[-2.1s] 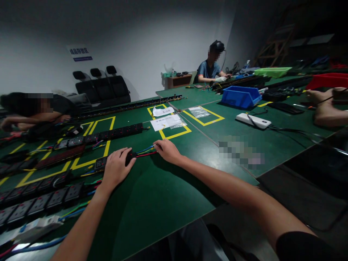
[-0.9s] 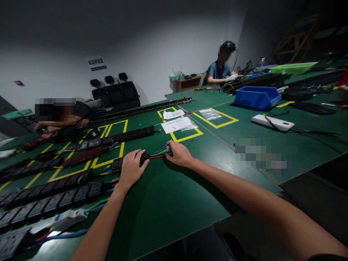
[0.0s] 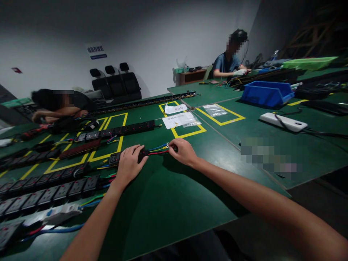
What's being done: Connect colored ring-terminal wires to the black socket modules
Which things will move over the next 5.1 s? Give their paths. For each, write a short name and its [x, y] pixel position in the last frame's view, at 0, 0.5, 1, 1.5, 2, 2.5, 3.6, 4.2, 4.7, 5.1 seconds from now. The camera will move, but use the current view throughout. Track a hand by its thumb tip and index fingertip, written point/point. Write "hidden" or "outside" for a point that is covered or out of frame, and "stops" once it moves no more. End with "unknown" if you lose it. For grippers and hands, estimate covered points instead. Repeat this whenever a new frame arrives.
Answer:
right hand: [171, 148]/[169, 148] [169, 153]/[164, 140] [169, 154]/[163, 140] [168, 158]/[160, 141] [170, 153]/[163, 141] [171, 152]/[164, 141] [170, 152]/[163, 142] [170, 154]/[163, 141] [171, 153]/[164, 141] [171, 150]/[165, 141]

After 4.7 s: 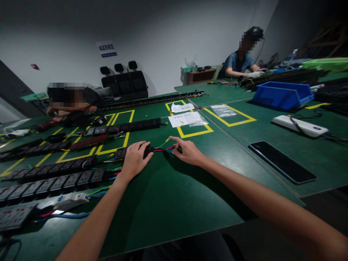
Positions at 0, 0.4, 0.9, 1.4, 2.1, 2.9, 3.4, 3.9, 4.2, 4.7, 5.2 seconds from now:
right hand: [175, 151]/[169, 138] [176, 147]/[170, 138] [179, 148]/[172, 140] [177, 148]/[170, 139] [177, 147]/[171, 142] [177, 149]/[172, 148] [176, 147]/[172, 146] [174, 146]/[172, 148] [177, 148]/[173, 149] [174, 148]/[171, 144] [173, 148]/[170, 147]

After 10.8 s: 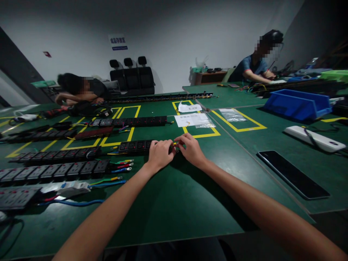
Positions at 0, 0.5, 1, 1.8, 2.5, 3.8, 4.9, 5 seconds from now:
left hand: [173, 149]/[173, 147] [174, 148]/[172, 145] [175, 150]/[169, 146] [173, 148]/[163, 140] [157, 148]/[159, 145] [160, 147]/[159, 147] [164, 152]/[167, 148] [164, 153]/[169, 147]
right hand: [180, 144]/[174, 142] [177, 143]/[175, 145] [176, 143]/[178, 149] [177, 145]/[179, 151] [175, 147]/[176, 147] [170, 161]/[174, 161] [172, 150]/[176, 152] [173, 150]/[176, 152]

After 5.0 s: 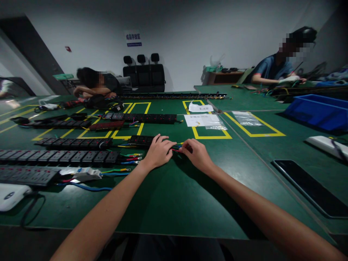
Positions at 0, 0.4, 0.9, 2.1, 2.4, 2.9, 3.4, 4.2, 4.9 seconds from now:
left hand: [171, 150]/[177, 145] [171, 151]/[178, 146] [171, 151]/[177, 148] [179, 153]/[176, 147] [178, 153]/[175, 143] [176, 155]/[170, 145] [176, 155]/[171, 145] [168, 150]/[169, 144] [164, 149]/[169, 144]
right hand: [181, 148]/[184, 150] [181, 148]/[183, 148] [188, 156]/[182, 147] [188, 148]/[184, 146] [188, 147]/[183, 141] [189, 148]/[184, 150] [189, 152]/[180, 157] [188, 152]/[179, 158] [188, 149]/[182, 154]

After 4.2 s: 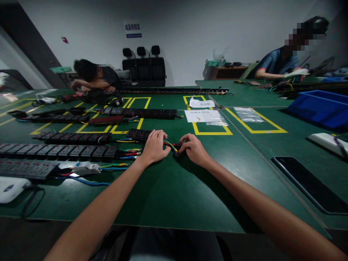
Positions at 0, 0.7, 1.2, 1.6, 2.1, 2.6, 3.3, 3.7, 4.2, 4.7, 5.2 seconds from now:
left hand: [168, 146]/[168, 139] [163, 145]/[168, 140] [166, 144]/[169, 140] [167, 145]/[167, 142] [171, 152]/[171, 150] [174, 157]/[176, 151] [173, 158]/[173, 154] stops
right hand: [187, 148]/[178, 153] [188, 145]/[181, 149] [184, 149]/[179, 151] [180, 155]/[175, 158] [182, 153]/[175, 158] [183, 145]/[181, 146] [183, 141]/[180, 141] [183, 146]/[180, 140] [183, 148]/[180, 143] [180, 146]/[180, 146] [180, 144]/[178, 142]

